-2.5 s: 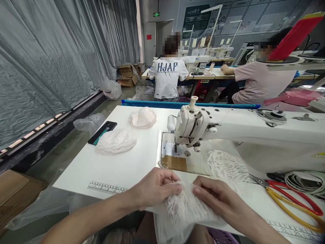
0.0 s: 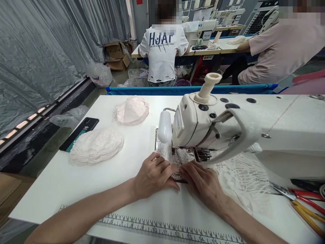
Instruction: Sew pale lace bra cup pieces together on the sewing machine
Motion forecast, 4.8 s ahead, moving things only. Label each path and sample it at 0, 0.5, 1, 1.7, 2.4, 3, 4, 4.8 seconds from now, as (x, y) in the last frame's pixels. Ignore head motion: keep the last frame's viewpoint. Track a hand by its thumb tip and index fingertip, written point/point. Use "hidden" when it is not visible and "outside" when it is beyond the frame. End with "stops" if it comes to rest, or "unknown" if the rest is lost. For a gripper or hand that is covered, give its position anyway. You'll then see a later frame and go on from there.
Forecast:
pale lace and mesh bra cup piece: (177, 165) (176, 163) (175, 164) (176, 162) (176, 154) (174, 155) (150, 182) (150, 187)
left hand: (176, 173)/(175, 169) (167, 168)/(172, 170) (169, 173)/(174, 174) (170, 176)/(175, 176) (172, 159)/(174, 157) (170, 163)/(171, 165) (139, 208)/(142, 213) (164, 162)/(171, 156)
right hand: (184, 168)/(181, 170) (184, 173)/(178, 170) (186, 178)/(179, 178) (184, 178)/(178, 177) (178, 175)/(179, 158) (182, 173)/(179, 159) (185, 189)/(174, 188) (187, 183)/(178, 182)

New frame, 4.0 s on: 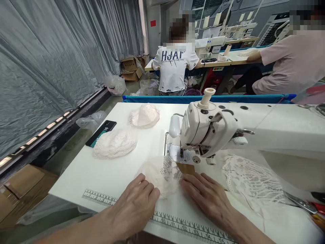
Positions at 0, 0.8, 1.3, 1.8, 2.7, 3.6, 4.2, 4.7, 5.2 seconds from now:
pale lace and mesh bra cup piece: (160, 176) (161, 182) (161, 182) (161, 184) (164, 174) (166, 153) (162, 149) (162, 141) (161, 156)
left hand: (150, 198)/(153, 203) (173, 162)/(180, 157) (177, 161)/(180, 158) (178, 163)/(180, 158) (171, 165)/(178, 166) (175, 148)/(179, 154) (176, 162)/(181, 166) (176, 158)/(183, 157) (150, 164)/(152, 171)
right hand: (192, 185)/(182, 183) (195, 180)/(186, 180) (194, 181)/(186, 180) (194, 181)/(187, 182) (189, 182)/(186, 180) (184, 181)/(182, 168) (186, 181)/(184, 171) (187, 179)/(185, 168) (173, 188)/(170, 171)

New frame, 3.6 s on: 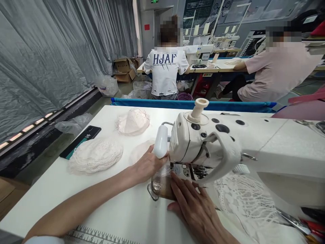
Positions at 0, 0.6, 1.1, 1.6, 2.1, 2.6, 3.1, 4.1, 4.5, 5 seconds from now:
pale lace and mesh bra cup piece: (152, 166) (148, 161) (149, 151) (147, 171) outside outside outside outside outside outside
left hand: (162, 161)/(167, 167) (164, 177)/(169, 181) (163, 172)/(171, 170) (134, 180)/(136, 189) unknown
right hand: (171, 202)/(170, 183) (174, 203)/(172, 187) (174, 199)/(174, 184) (158, 213)/(155, 192) outside outside outside outside outside outside

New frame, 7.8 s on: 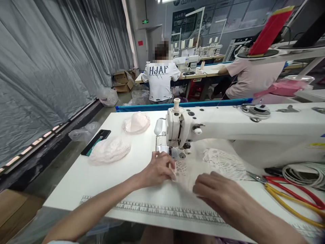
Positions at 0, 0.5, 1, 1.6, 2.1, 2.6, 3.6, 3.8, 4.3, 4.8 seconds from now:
pale lace and mesh bra cup piece: (188, 178) (179, 182) (179, 179) (179, 180) (178, 180) (179, 181) (178, 176) (178, 169) (177, 157) (176, 157)
left hand: (175, 179)/(175, 182) (168, 185)/(173, 184) (166, 184)/(172, 182) (166, 184)/(172, 180) (166, 184)/(173, 180) (166, 183)/(173, 180) (166, 184)/(174, 179) (167, 178)/(174, 173) (170, 166)/(175, 157) (169, 165)/(173, 155)
right hand: (201, 195)/(203, 204) (177, 165)/(172, 160) (179, 167)/(173, 167) (178, 167)/(175, 170) (174, 164)/(173, 168) (176, 165)/(176, 168) (176, 174)/(174, 168) (177, 168)/(175, 160) unknown

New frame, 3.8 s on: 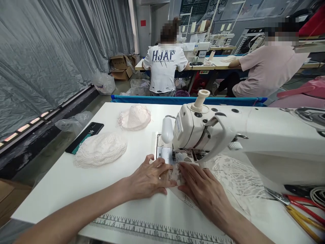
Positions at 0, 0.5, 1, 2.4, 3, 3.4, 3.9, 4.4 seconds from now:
pale lace and mesh bra cup piece: (183, 180) (182, 163) (180, 163) (181, 165) (182, 163) (181, 159) (183, 159) (202, 214)
left hand: (168, 190)/(177, 184) (172, 174)/(179, 163) (172, 172)/(178, 161) (167, 167)/(177, 167) (167, 168)/(178, 167) (166, 166)/(177, 161) (165, 161)/(176, 155) (181, 238)/(179, 232)

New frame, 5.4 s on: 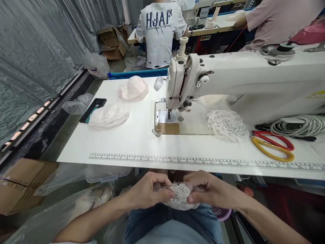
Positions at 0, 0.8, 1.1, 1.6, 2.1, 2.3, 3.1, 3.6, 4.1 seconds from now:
pale lace and mesh bra cup piece: (180, 196) (177, 195) (176, 198) (178, 199) (176, 197) (173, 195) (179, 199) (175, 198) (172, 199)
left hand: (177, 194)/(172, 197) (174, 190)/(170, 192) (179, 200)/(177, 195) (172, 195)/(174, 191) (172, 191)/(173, 191) (171, 189)/(171, 188) (178, 197)/(174, 197) stops
right hand: (188, 200)/(189, 203) (194, 210)/(192, 208) (190, 207)/(188, 209) (196, 214)/(191, 212) (191, 212)/(186, 208) (189, 208)/(186, 209) (184, 205)/(187, 210) (179, 197)/(180, 196) (176, 198)/(176, 195)

